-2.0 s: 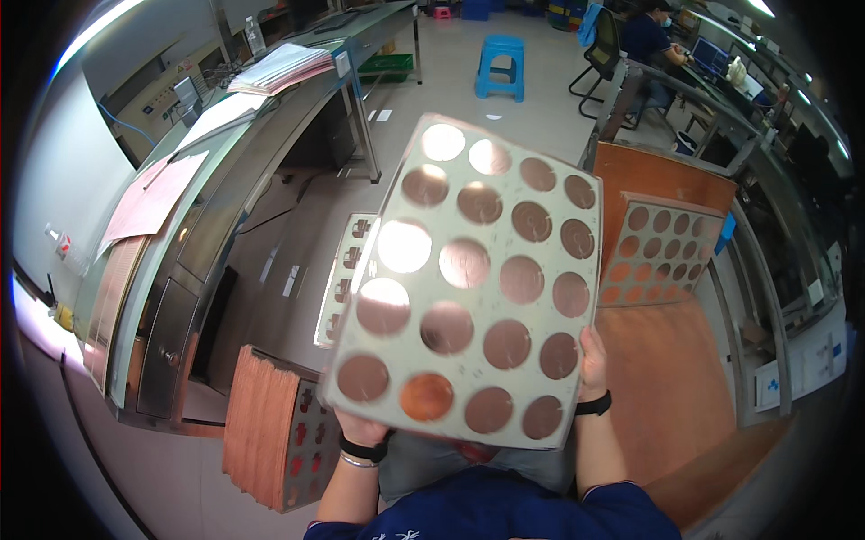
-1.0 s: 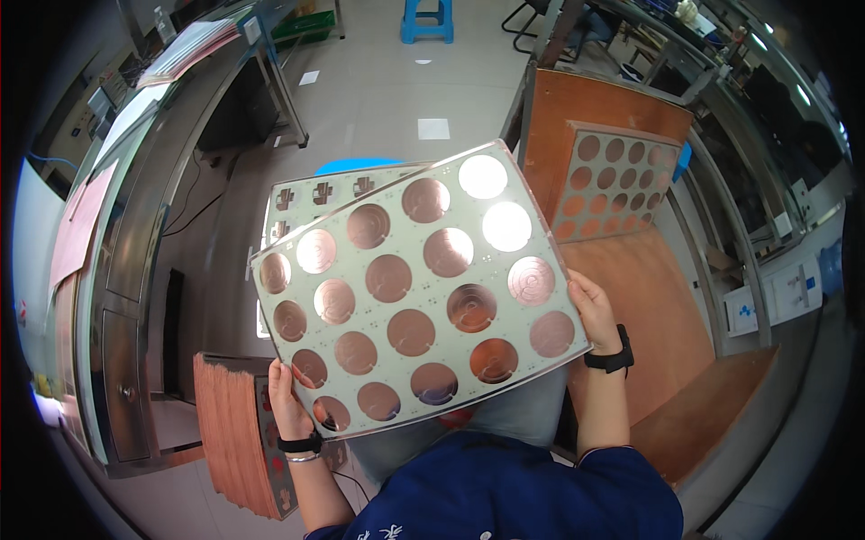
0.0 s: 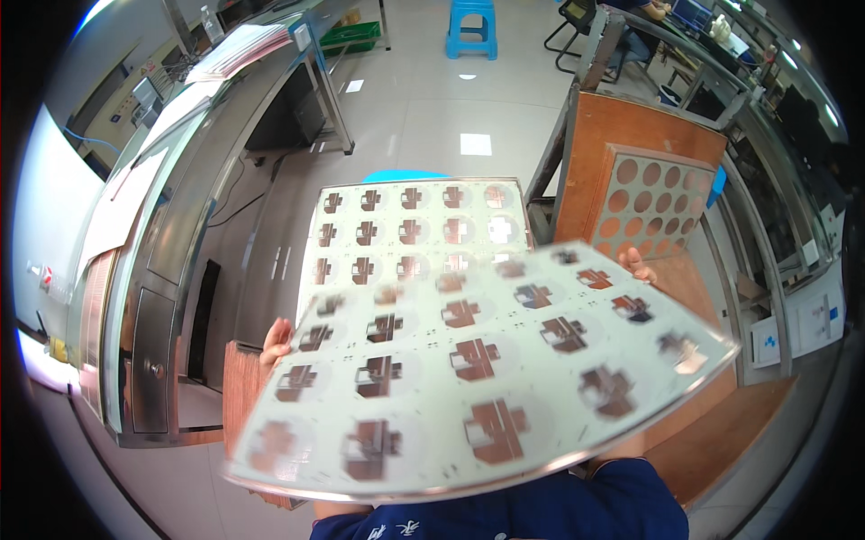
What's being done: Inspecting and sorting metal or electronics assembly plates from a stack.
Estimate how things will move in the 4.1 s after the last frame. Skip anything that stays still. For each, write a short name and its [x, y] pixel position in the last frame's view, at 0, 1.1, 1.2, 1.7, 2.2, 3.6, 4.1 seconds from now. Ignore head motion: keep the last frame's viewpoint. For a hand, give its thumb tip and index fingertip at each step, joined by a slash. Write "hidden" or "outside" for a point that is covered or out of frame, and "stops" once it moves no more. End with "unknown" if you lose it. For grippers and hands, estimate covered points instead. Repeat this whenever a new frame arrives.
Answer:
pale green circuit panel with copper circles: [473, 362] [422, 269] [416, 271] [419, 284] [450, 300] [453, 314] [458, 309]
left hand: [289, 356]/[275, 338] [366, 364]/[366, 338] [357, 364]/[358, 340] [349, 380]/[346, 359] [348, 388]/[355, 363] [326, 370]/[333, 369] [324, 369]/[331, 371]
right hand: [639, 284]/[626, 269] [570, 326]/[554, 308] [589, 314]/[567, 299] [564, 331]/[546, 321] [572, 302]/[552, 301] [599, 308]/[583, 312] [600, 314]/[586, 307]

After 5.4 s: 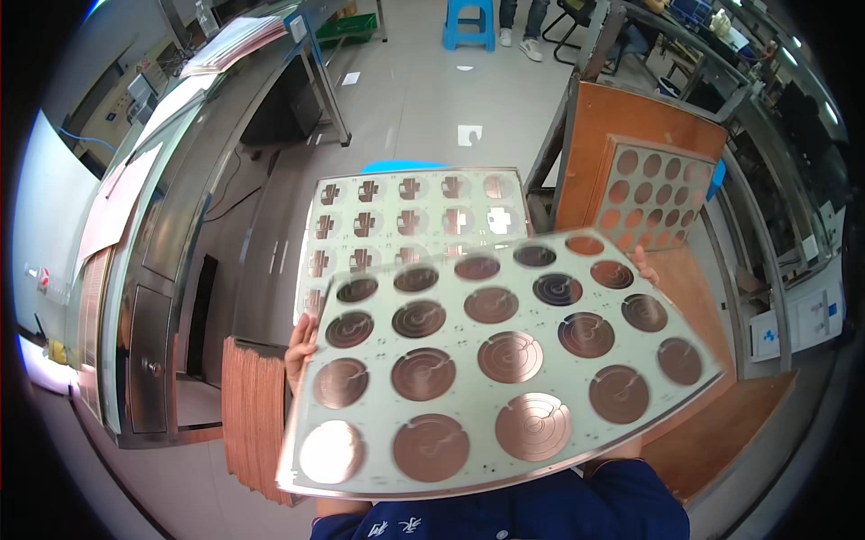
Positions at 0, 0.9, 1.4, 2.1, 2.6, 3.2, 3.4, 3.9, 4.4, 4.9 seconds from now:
pale green circuit panel with copper circles: [493, 348] [462, 319] [430, 239] [482, 260] [474, 240] [481, 296] [497, 358] [520, 307] [514, 303] [507, 230]
left hand: [317, 350]/[306, 337] [309, 354]/[334, 335] [380, 352]/[379, 325] [311, 344]/[346, 315] [348, 347]/[349, 321] [306, 351]/[308, 345] [308, 351]/[301, 342] [358, 347]/[358, 313] [355, 349]/[355, 320] [372, 331]/[372, 302]
right hand: [638, 278]/[617, 267] [606, 292]/[599, 303] [564, 309]/[549, 286] [598, 296]/[585, 275] [644, 286]/[628, 269] [659, 285]/[652, 274] [680, 284]/[680, 273] [639, 319]/[628, 306] [639, 307]/[619, 292] [603, 337]/[567, 300]

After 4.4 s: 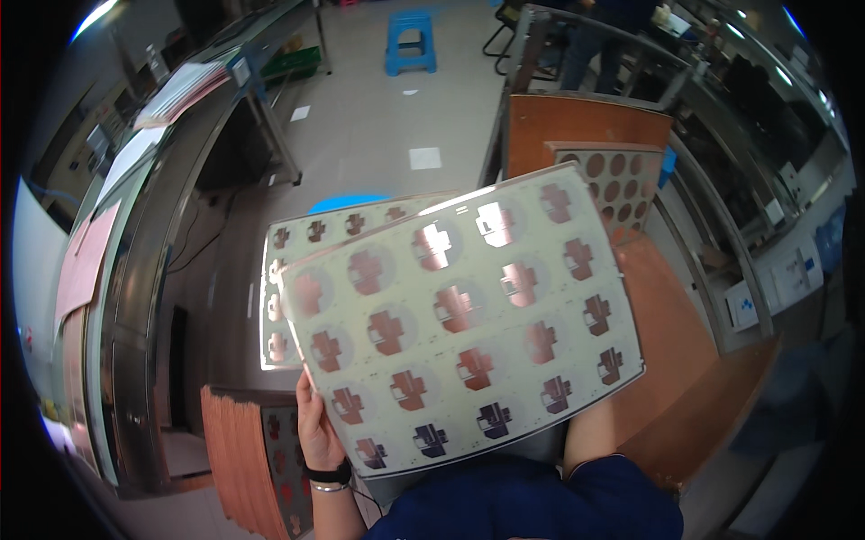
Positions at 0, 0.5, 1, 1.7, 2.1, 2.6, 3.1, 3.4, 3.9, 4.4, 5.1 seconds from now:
pale green circuit panel with copper circles: [462, 328] [442, 258] [604, 241] [600, 195] stops
pale green circuit panel with copper circles: [318, 232] [318, 232] [318, 232] [318, 232] [318, 232] [318, 232] [330, 291] [330, 292] [323, 309] [344, 316] [329, 341]
left hand: [315, 393]/[311, 365] [327, 374]/[325, 346] [396, 374]/[400, 350] [395, 375]/[403, 362] [380, 376]/[389, 366] [262, 368]/[262, 355] [280, 352]/[272, 343] [268, 352]/[269, 346] [271, 381]/[266, 373] [300, 374]/[292, 344] [322, 391]/[330, 376]
right hand: [592, 310]/[569, 299] [554, 349]/[511, 318] [644, 324]/[647, 305] [646, 242]/[643, 236] [532, 226]/[559, 209] [566, 216]/[577, 199] [485, 296]/[484, 269] [472, 311]/[469, 282] [525, 281]/[518, 267] [544, 295]/[515, 290] [535, 313]/[517, 308]

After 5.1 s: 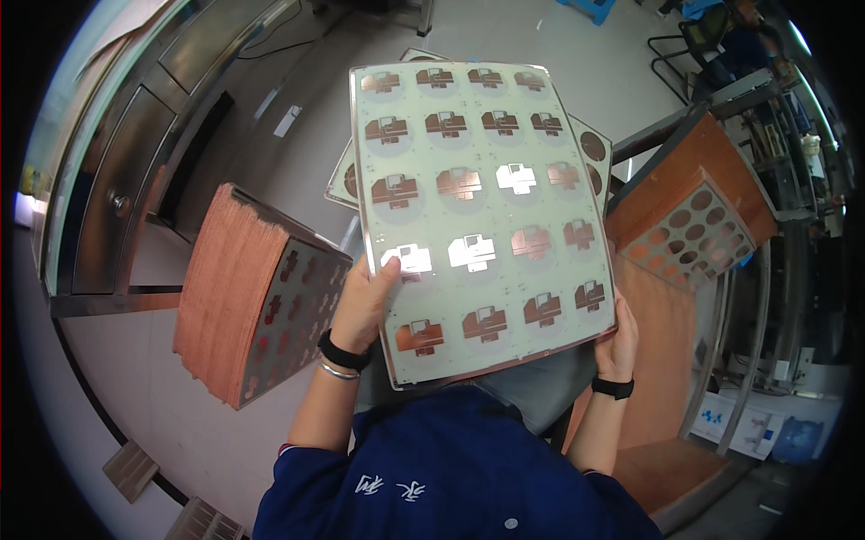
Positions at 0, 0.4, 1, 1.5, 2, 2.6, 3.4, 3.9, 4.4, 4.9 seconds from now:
pale green circuit panel with copper circles: [484, 209] [482, 205] [480, 196] [513, 200] [554, 211] [607, 197] [569, 221] [571, 218] [568, 206] [566, 200]
left hand: [395, 256]/[404, 241] [394, 265]/[396, 251] [387, 271]/[387, 255] [402, 295]/[404, 273] [410, 292]/[418, 270] [385, 188]/[384, 166] [419, 201]/[431, 175] [408, 206]/[411, 177] [393, 211]/[395, 179] [387, 227]/[382, 188]
right hand: [625, 299]/[608, 283] [629, 307]/[611, 295] [624, 313]/[608, 304] [636, 295]/[619, 295] [671, 285]/[659, 266] [718, 281]/[724, 253] [685, 256]/[674, 231] [683, 263]/[687, 242] [685, 271]/[684, 244] [678, 283]/[687, 254]

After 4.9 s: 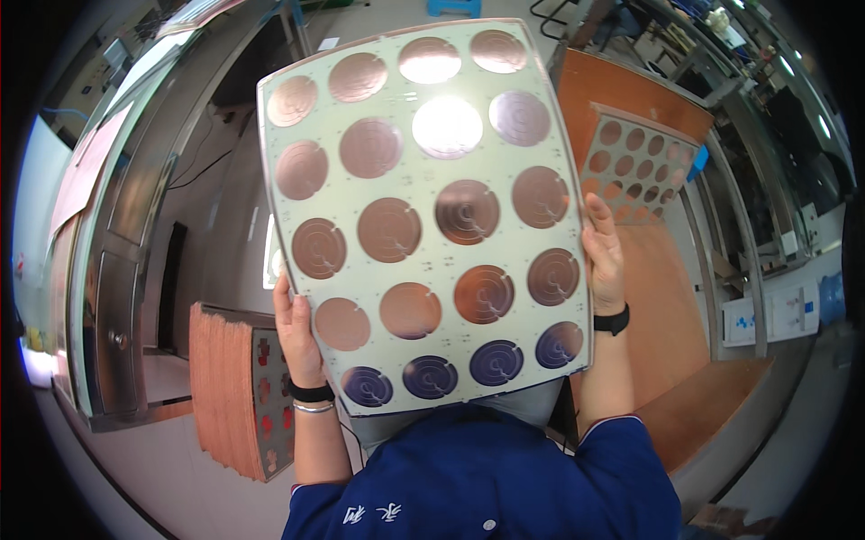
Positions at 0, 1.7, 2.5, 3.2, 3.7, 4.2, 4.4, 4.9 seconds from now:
pale green circuit panel with copper circles: [426, 213] [436, 192] [434, 223] [485, 303] [479, 267] [489, 170] [542, 163] [667, 254]
left hand: [299, 296]/[290, 267] [298, 307]/[332, 276] [278, 301]/[288, 301] [285, 298]/[275, 283] [299, 298]/[306, 271] [342, 284]/[343, 255] [405, 291]/[400, 255] [386, 288]/[398, 277]
right hand: [590, 231]/[587, 198] [579, 221]/[560, 207] [631, 235]/[616, 216] [655, 229]/[638, 206] [638, 236]/[607, 208] [570, 298]/[535, 266] [585, 296]/[582, 268] [671, 310]/[677, 300]

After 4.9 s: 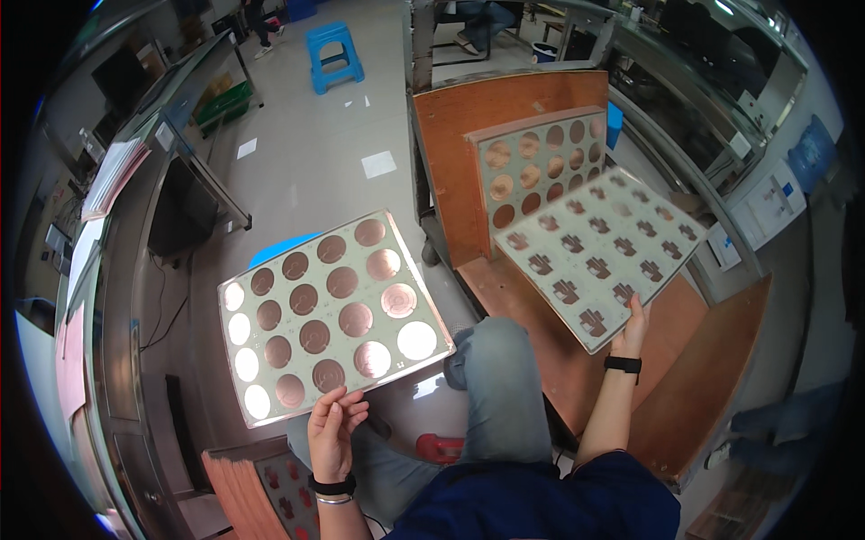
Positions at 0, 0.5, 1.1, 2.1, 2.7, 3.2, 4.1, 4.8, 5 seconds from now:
pale green circuit panel with copper circles: [601, 250] [538, 181] stops
pale green circuit panel with copper circles: [328, 317] [328, 317] [314, 320] [313, 336] [329, 333] [310, 362] [315, 366] [346, 372] [333, 382]
left hand: [334, 405]/[342, 390] [324, 405]/[330, 393] [245, 419]/[239, 408] [247, 446]/[233, 424] [279, 439]/[271, 409] [281, 440]/[288, 421] [283, 436]/[288, 420] [311, 429]/[314, 435] [306, 429]/[304, 442]
right hand: [635, 294]/[640, 279] [597, 223]/[593, 215] [440, 333]/[436, 301] [502, 297]/[486, 286] [493, 326]/[473, 318] [498, 319]/[479, 307] [493, 337]/[480, 321] [487, 361]/[477, 342] [462, 366]/[447, 349]

